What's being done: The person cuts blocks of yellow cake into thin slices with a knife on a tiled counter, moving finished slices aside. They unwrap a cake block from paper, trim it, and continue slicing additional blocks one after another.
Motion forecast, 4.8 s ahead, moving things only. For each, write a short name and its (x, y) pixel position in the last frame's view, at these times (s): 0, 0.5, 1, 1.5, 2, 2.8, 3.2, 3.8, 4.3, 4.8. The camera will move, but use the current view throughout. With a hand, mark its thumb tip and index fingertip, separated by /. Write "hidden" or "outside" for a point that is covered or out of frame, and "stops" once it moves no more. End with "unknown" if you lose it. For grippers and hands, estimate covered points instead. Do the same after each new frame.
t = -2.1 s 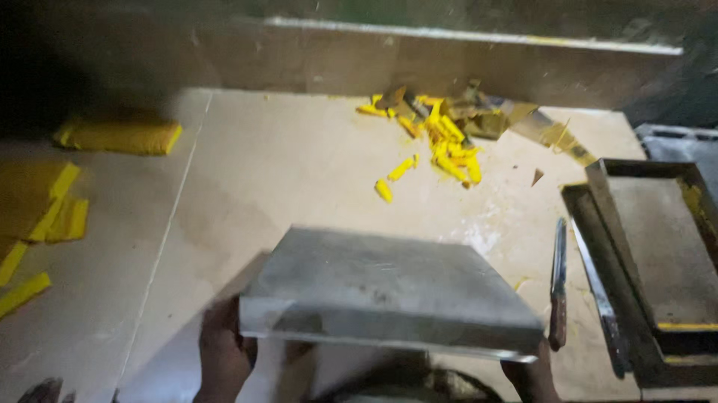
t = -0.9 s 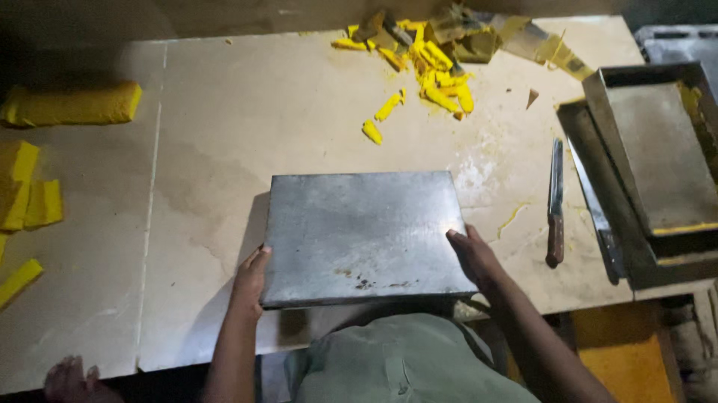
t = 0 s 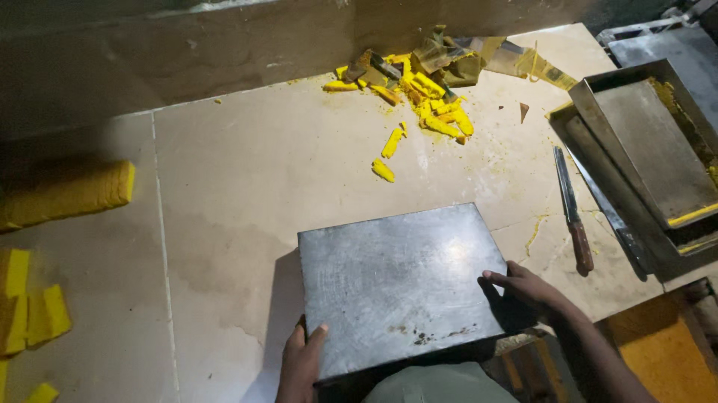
metal baking tray: (402, 289) (415, 211) (598, 238) (698, 175) (689, 172) hidden hidden (652, 181) stops
yellow cake slab: hidden (454, 269) (454, 269) (454, 269) (454, 269) (374, 279) (340, 260) (384, 293) (417, 305) (367, 289)
large greasy newspaper sheet: hidden (390, 264) (390, 264) (390, 264) (390, 264) (390, 264) (391, 271) (389, 268) (511, 186) (485, 138)
left hand: (323, 324)/(315, 318) (318, 306)/(296, 272) (467, 238)/(459, 220) (529, 270)/(528, 265) (516, 303)/(509, 291) (305, 273)/(293, 256) (318, 255)/(316, 249) (397, 303)/(391, 279) (422, 335)/(412, 314) (302, 334)/(289, 324)
right hand: (488, 272)/(499, 285) (541, 238)/(528, 202) (694, 283)/(691, 246) outside (594, 138)/(607, 127) (396, 218)/(386, 206) (496, 214)/(516, 224) (457, 262)/(452, 238) (544, 176)/(548, 157) (448, 181)/(444, 157)

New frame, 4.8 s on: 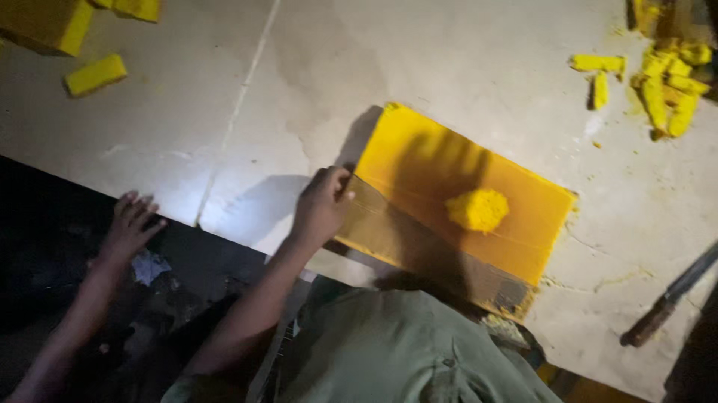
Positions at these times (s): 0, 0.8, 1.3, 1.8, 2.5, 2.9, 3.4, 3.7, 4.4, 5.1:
yellow cake slab: (454, 210) (453, 209) (463, 226) (463, 226) (445, 200) (458, 195) (452, 214) (452, 214) (461, 201) (465, 123)
large greasy newspaper sheet: (688, 158) outside stops
narrow greasy newspaper strip: (426, 252) (407, 248) (487, 336) hidden hidden hidden hidden hidden hidden hidden
left hand: (352, 195)/(347, 177) (366, 254)/(362, 252) outside (415, 359)/(415, 322) (368, 115)/(364, 157) (455, 31)/(466, 23) (320, 174)/(323, 160) (293, 243)/(290, 228) (395, 188)/(426, 179) (393, 191)/(370, 159)
right hand: (624, 170)/(656, 141) (480, 250)/(486, 231) (539, 315)/(515, 303) (561, 298)/(542, 286) (532, 162)/(538, 151) (434, 159)/(437, 143) (567, 199)/(563, 194) (639, 216)/(654, 213) (568, 260)/(537, 261) (490, 355)/(497, 351)

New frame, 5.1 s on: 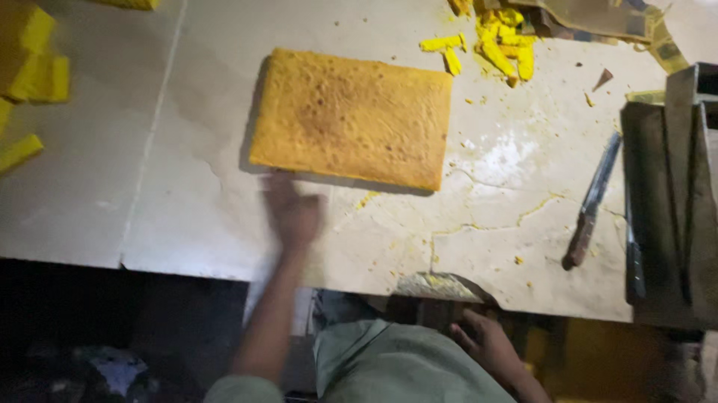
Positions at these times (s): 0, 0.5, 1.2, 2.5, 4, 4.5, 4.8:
yellow cake slab: (352, 120) (352, 120) (358, 139) (357, 193) stops
wooden-handled knife: (591, 201) (591, 201) (591, 201) (586, 210) (372, 156) (365, 208) (360, 274)
left hand: (316, 198)/(285, 174) (459, 309)/(461, 274) (277, 80)/(271, 62) (278, 269)/(249, 221) (343, 255)/(345, 212) (345, 241)/(350, 203) (345, 255)/(350, 206)
right hand: (452, 327)/(460, 323) (457, 302)/(456, 282) (463, 71)/(465, 73) (561, 251)/(574, 246) (352, 208)/(377, 194) (362, 248)/(375, 230) (357, 320)/(373, 298)

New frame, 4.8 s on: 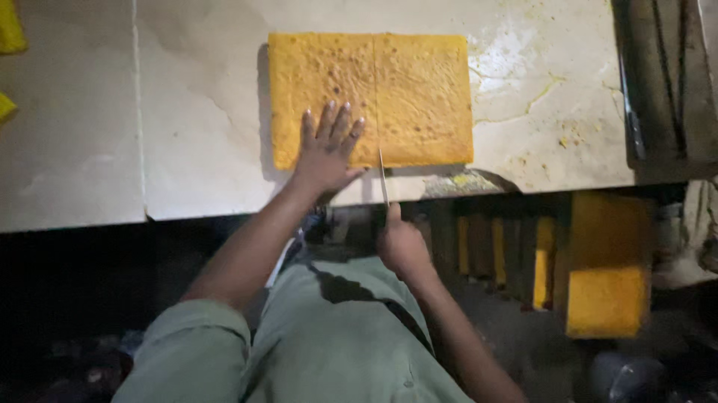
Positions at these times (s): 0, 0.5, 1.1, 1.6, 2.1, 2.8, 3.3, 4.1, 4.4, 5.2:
yellow cake slab: (370, 101) (370, 101) (370, 101) (370, 101) (370, 101) (370, 101) (370, 101) (370, 101) (400, 88) (562, 75)
wooden-handled knife: (384, 185) (325, 32) (323, 53) (327, 134) (355, 131) (427, 54) (424, 39) (438, 141) (486, 195) (458, 84)
left hand: (364, 171)/(362, 117) (314, 178)/(289, 123) (312, 180)/(297, 128) (314, 174)/(298, 121) (314, 173)/(294, 117) (375, 183)/(378, 120) (391, 154)/(405, 118) (360, 156)/(360, 118) (337, 114)/(321, 71) (319, 70)/(307, 46)
right hand: (387, 231)/(397, 209) (331, 119)/(341, 101) (323, 134)/(344, 100) (336, 194)/(344, 171) (360, 211)/(369, 191) (415, 129)/(429, 117) (415, 112)/(429, 87) (428, 213)/(439, 199) (444, 246)/(468, 233) (440, 147)/(444, 134)

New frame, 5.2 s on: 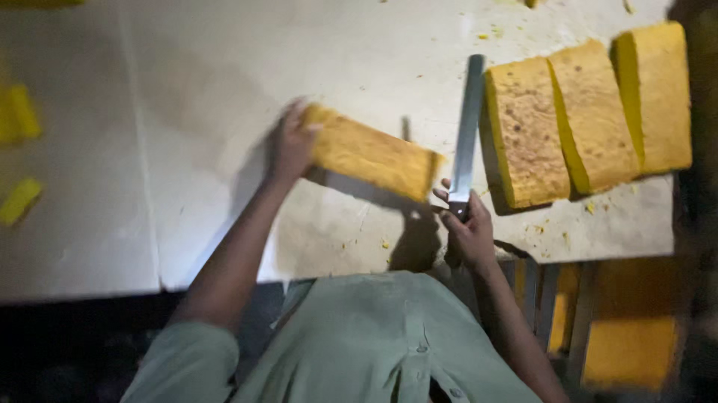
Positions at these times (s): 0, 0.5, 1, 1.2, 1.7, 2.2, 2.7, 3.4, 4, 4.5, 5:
wooden-handled knife: (466, 151) (378, 272) (422, 235) (409, 206) (417, 262) (457, 242) (439, 234) (362, 112) (371, 242) (390, 222) (435, 83)
long yellow cake block: (370, 154) (335, 155) (338, 225) (337, 226) (337, 232) (333, 225) (332, 179) (334, 163) (336, 166) (318, 113) (274, 35)
small yellow cake trimming: hidden hidden hidden hidden (409, 226) (412, 203) hidden hidden hidden hidden hidden
left hand: (317, 127)/(305, 100) (382, 187)/(375, 134) (381, 255)/(386, 195) (402, 224)/(397, 187) (406, 230)/(399, 194) (417, 240)/(416, 228) (365, 144)/(356, 110) (326, 218)/(330, 191) (347, 220)/(340, 185) (322, 186)/(334, 176) (313, 66)/outside
right hand: (446, 211)/(451, 195) (428, 322)/(430, 313) (424, 308)/(433, 290) (414, 273)/(425, 262) (425, 335)/(430, 306) (439, 306)/(453, 296) (433, 297)/(441, 290) (351, 193)/(372, 169) (372, 310)/(380, 296) (400, 283)/(410, 270) (466, 142)/(472, 139)

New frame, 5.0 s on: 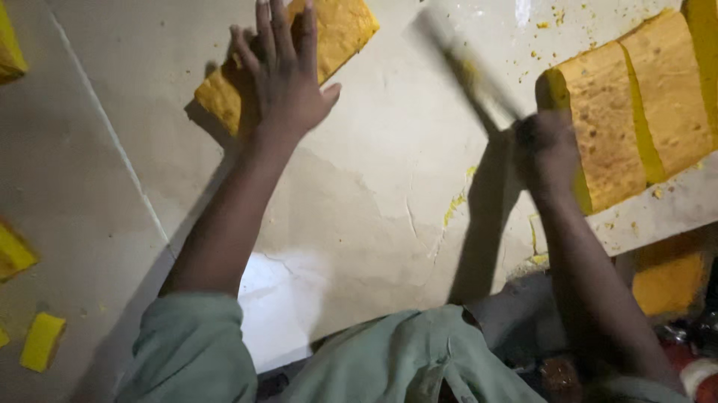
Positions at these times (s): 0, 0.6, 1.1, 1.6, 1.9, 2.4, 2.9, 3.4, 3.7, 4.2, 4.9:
wooden-handled knife: (473, 76) (499, 182) (471, 223) (495, 279) (464, 207) (474, 252) (485, 275) (456, 213) (461, 248) (479, 286) (469, 273)
long yellow cake block: (286, 62) (416, 264) (415, 273) (419, 279) (415, 272) stops
left hand: (332, 85)/(307, 9) (440, 279)/(453, 225) (469, 252)/(461, 227) (480, 252)/(469, 226) (472, 245)/(461, 216) (471, 249)/(458, 218) (463, 248)/(454, 220) (458, 248)/(448, 220) (457, 248)/(445, 218) (454, 253)/(442, 223) (450, 254)/(437, 225)
right hand: (518, 141)/(525, 137) (508, 246)/(516, 231) (493, 291)/(496, 271) (506, 331)/(510, 323) (483, 282)/(487, 254) (500, 314)/(493, 298) (496, 353)/(503, 309) (477, 298)/(485, 261) (491, 310)/(492, 297) (492, 353)/(494, 310) (485, 340)/(486, 302)

